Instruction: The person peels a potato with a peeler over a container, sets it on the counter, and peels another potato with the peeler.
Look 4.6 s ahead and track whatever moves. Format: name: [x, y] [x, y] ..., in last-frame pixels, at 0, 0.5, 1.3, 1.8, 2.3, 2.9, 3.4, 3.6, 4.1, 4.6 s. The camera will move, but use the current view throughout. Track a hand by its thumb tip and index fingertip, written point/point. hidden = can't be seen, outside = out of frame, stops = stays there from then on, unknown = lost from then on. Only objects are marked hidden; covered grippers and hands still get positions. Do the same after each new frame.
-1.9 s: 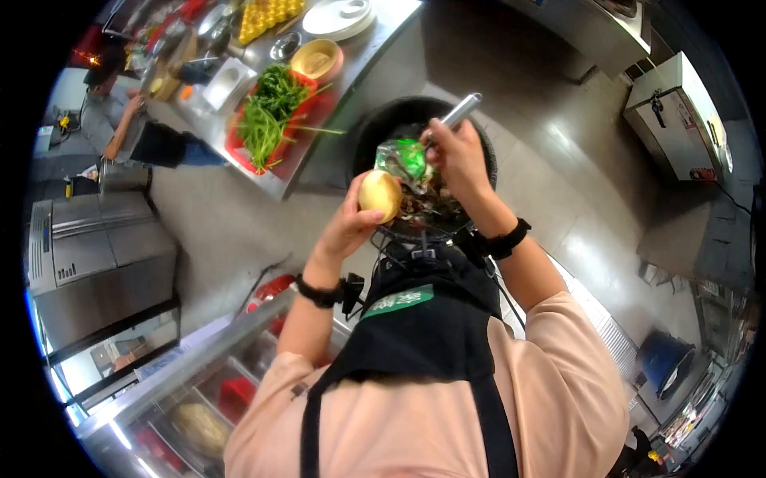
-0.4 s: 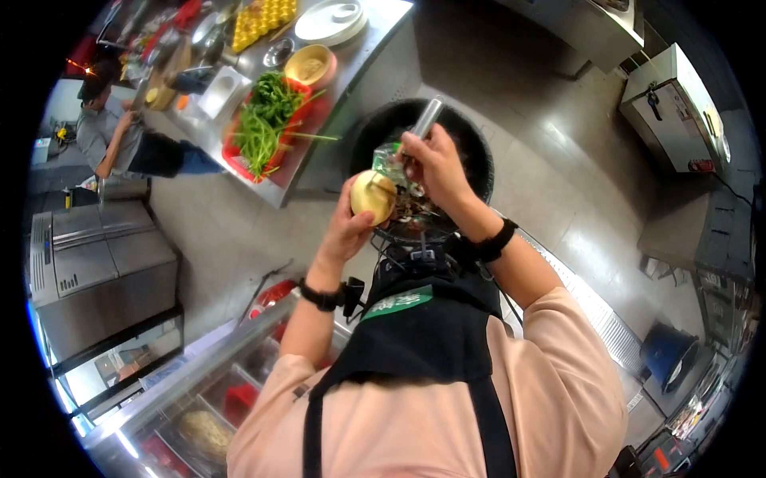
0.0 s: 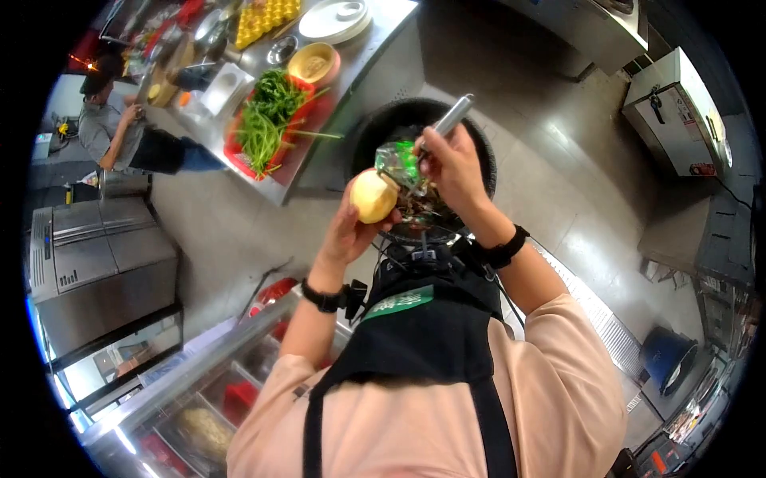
metal peeler: [429, 143] [425, 142] [434, 141] [435, 138] [438, 124] [425, 134] [456, 102] [447, 109] [400, 164] [411, 193]
round peeled potato: [373, 196] [372, 195] [385, 207] [383, 210] [387, 207] [402, 201] [402, 190] [390, 187] [294, 219] [282, 234]
left hand: [352, 206]/[374, 173] [366, 206]/[369, 172] [368, 212]/[395, 184] [363, 211]/[395, 187] [363, 198]/[406, 194] [380, 186]/[419, 191] [387, 194]/[400, 170] [385, 197]/[381, 160] [295, 243]/[292, 203] [281, 254]/[282, 215]
right hand: [430, 128]/[435, 133] [421, 135]/[431, 134] [431, 134]/[437, 135] [430, 128]/[433, 132] [434, 119]/[438, 121] [418, 128]/[420, 126] [453, 92]/[458, 99] [440, 104]/[443, 109] [401, 157]/[403, 158] [409, 185]/[410, 187]

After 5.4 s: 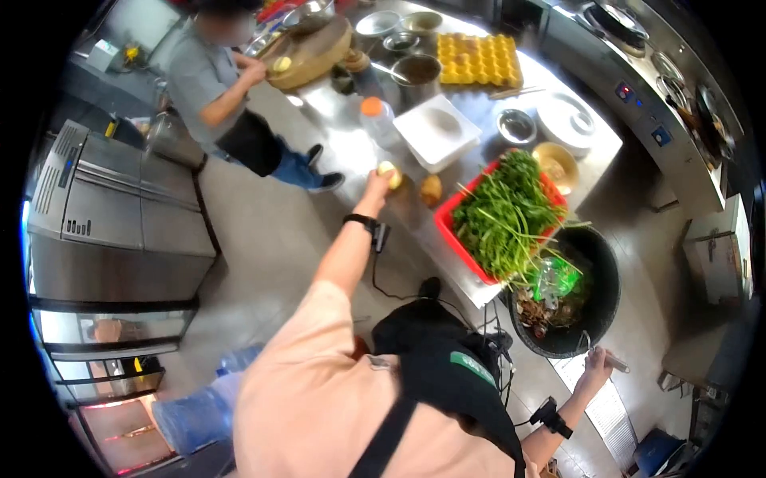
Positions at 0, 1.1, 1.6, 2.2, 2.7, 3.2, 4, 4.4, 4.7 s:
metal peeler: [602, 357] [600, 374] [643, 372] [644, 357] [662, 328] [652, 322] [669, 324] [667, 336] [664, 335]
round peeled potato: [390, 174] [394, 158] stops
oblong potato: [431, 189] [431, 188] [579, 343] [611, 364] [629, 357] [633, 355] [645, 354] stops
left hand: [393, 169]/[388, 169] [438, 195]/[426, 174] [569, 323]/[581, 323] [609, 347]/[615, 355] [627, 349]/[625, 346] [631, 363]/[627, 341] [645, 360]/[636, 333] stops
right hand: [603, 351]/[604, 350] [599, 370]/[604, 367] [645, 372]/[646, 364] [647, 356]/[644, 349] [665, 326]/[660, 325] [655, 319]/[652, 320] [672, 322]/[668, 320] [670, 334]/[665, 331] [667, 334]/[661, 332]

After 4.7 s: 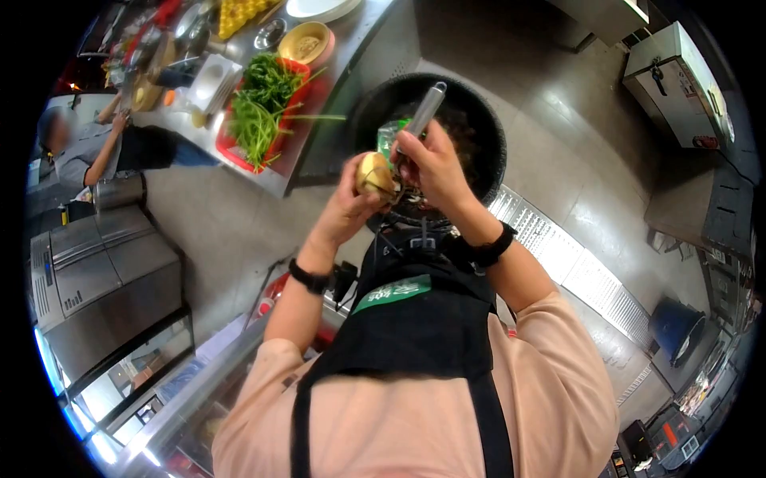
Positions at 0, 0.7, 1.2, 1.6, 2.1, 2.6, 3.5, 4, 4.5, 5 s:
metal peeler: [410, 136] [419, 133] [434, 138] [430, 141] [454, 113] [465, 111] [432, 138] [428, 139] [443, 130] [449, 119]
oblong potato: [375, 178] [383, 188] [385, 186] [385, 173] [387, 171] [384, 185] [387, 180] [385, 181] [388, 181] [385, 194]
left hand: [375, 194]/[374, 157] [379, 202]/[385, 160] [376, 204]/[388, 157] [371, 191]/[382, 152] [374, 187]/[389, 145] [374, 205]/[395, 160] [369, 198]/[387, 154] [376, 200]/[380, 155] [375, 199]/[388, 157] [370, 213]/[392, 166]
right hand: [404, 131]/[406, 134] [415, 125]/[414, 130] [436, 127]/[434, 132] [429, 134]/[427, 135] [460, 106]/[455, 111] [468, 102]/[464, 108] [433, 128]/[431, 130] [425, 135]/[422, 138] [445, 123]/[442, 125] [443, 113]/[445, 118]

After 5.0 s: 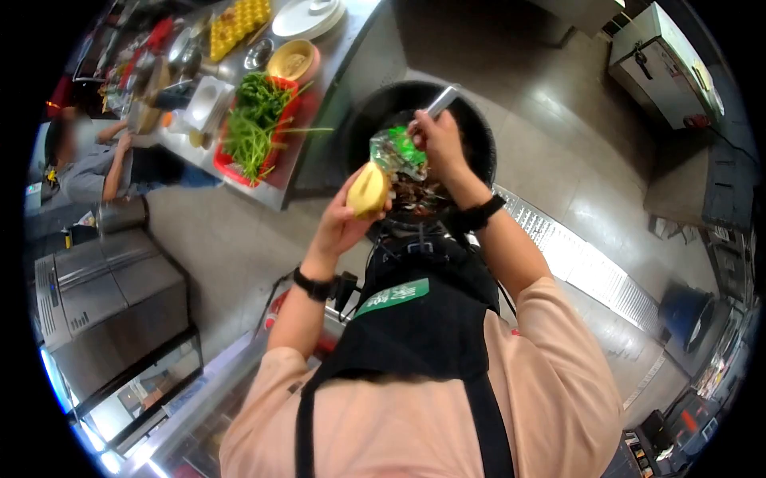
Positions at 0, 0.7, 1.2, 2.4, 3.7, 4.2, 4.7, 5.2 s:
metal peeler: [426, 117] [439, 110] [418, 125] [397, 127] [432, 112] [402, 122] [448, 103] [405, 129]
left hand: [353, 208]/[374, 165] [360, 211]/[375, 166] [374, 215]/[385, 169] [363, 198]/[368, 156] [351, 229]/[374, 165] [354, 195]/[365, 149] [341, 220]/[365, 157] [347, 189]/[369, 152]
right hand: [420, 111]/[422, 117] [434, 103]/[435, 110] [419, 112]/[419, 119] [391, 126]/[394, 128] [433, 101]/[432, 109] [396, 117]/[397, 121] [443, 96]/[442, 102] [401, 122]/[403, 128]

